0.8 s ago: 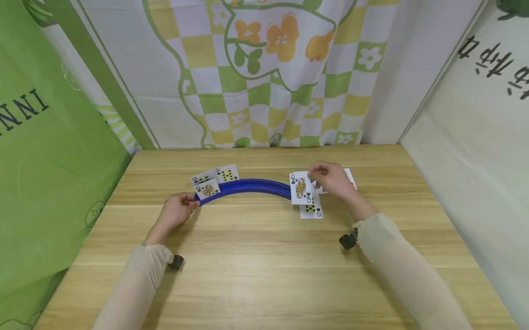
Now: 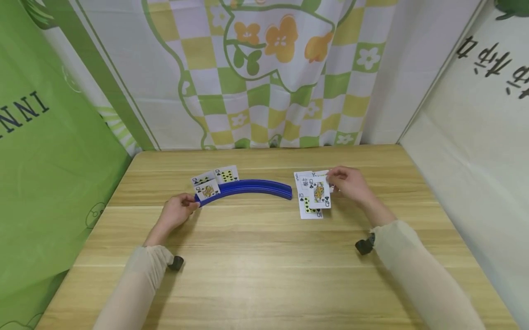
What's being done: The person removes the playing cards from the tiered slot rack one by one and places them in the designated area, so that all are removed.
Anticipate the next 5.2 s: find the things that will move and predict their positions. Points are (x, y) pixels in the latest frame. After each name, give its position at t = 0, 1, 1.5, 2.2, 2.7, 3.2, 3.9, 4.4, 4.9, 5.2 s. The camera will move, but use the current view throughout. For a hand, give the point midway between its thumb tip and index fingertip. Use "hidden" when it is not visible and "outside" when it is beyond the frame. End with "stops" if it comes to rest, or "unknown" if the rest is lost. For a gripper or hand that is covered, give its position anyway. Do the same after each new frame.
queen of clubs playing card: (319, 192) (331, 200) (332, 204) stops
right hand: (329, 178) (342, 186) (343, 190) (341, 188) (330, 188) (320, 186) (310, 183) (299, 183) (293, 182) (288, 182)

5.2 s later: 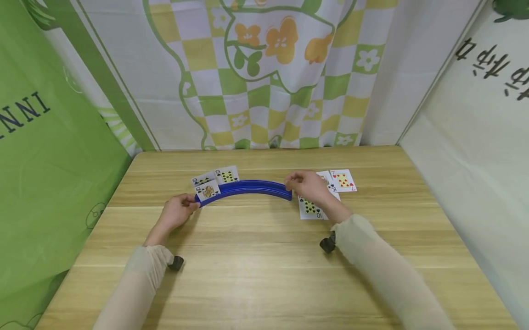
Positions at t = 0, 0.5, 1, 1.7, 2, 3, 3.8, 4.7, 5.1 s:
right hand: (288, 182) (281, 179) (272, 177) (263, 176) (259, 174) (250, 172) (243, 169) (239, 169) (242, 165)

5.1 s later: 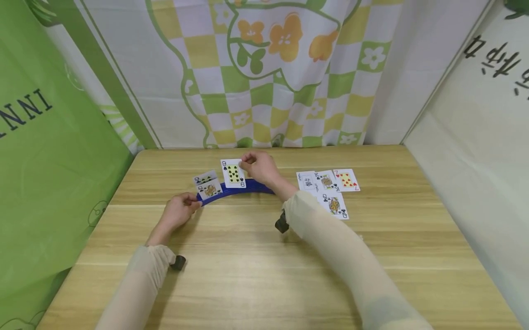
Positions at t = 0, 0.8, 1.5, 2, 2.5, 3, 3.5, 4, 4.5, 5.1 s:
nine of spades playing card: (234, 173) (249, 176) (262, 175) (270, 175) (281, 176) (291, 177) (302, 179) (317, 181) (330, 184) (347, 190)
right hand: (244, 164) (258, 165) (271, 163) (279, 163) (290, 163) (300, 164) (313, 166) (328, 168) (340, 169) (356, 176)

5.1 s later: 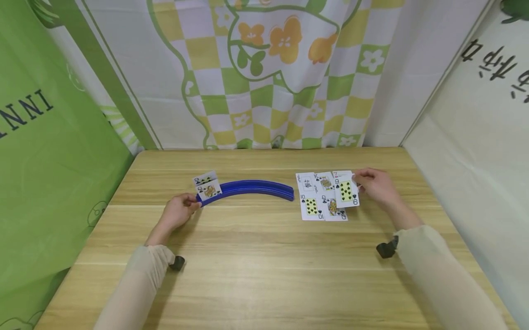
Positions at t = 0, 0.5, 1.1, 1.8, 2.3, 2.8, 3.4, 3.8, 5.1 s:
nine of spades playing card: (346, 192) (353, 196) (354, 205) stops
right hand: (355, 177) (361, 181) (363, 191) (360, 190) (347, 188) (336, 188) (323, 188) (313, 188) (285, 185)

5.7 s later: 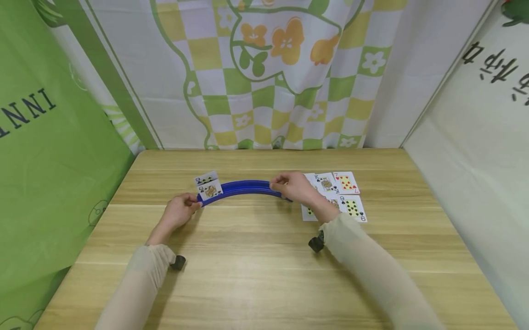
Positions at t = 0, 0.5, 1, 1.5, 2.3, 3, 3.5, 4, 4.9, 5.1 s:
queen of spades playing card: (211, 191) (211, 191) (211, 191) (211, 191) (211, 191) (211, 191) (211, 192) (211, 192) (218, 193) (223, 193)
right hand: (274, 185) (263, 185) (254, 185) (248, 185) (236, 185) (229, 182) (223, 183) (222, 184) (229, 181) (233, 181)

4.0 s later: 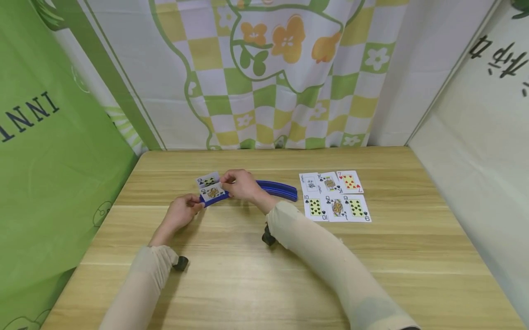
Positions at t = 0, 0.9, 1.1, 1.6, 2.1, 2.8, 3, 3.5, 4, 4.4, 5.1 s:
queen of spades playing card: (213, 192) (220, 193) (225, 194) (238, 194) (249, 195) (264, 196) (269, 196) (278, 199) (287, 203) (295, 208) (306, 217)
right hand: (225, 184) (231, 182) (235, 182) (247, 182) (258, 182) (273, 182) (278, 182) (287, 185) (297, 190) (304, 193) (317, 202)

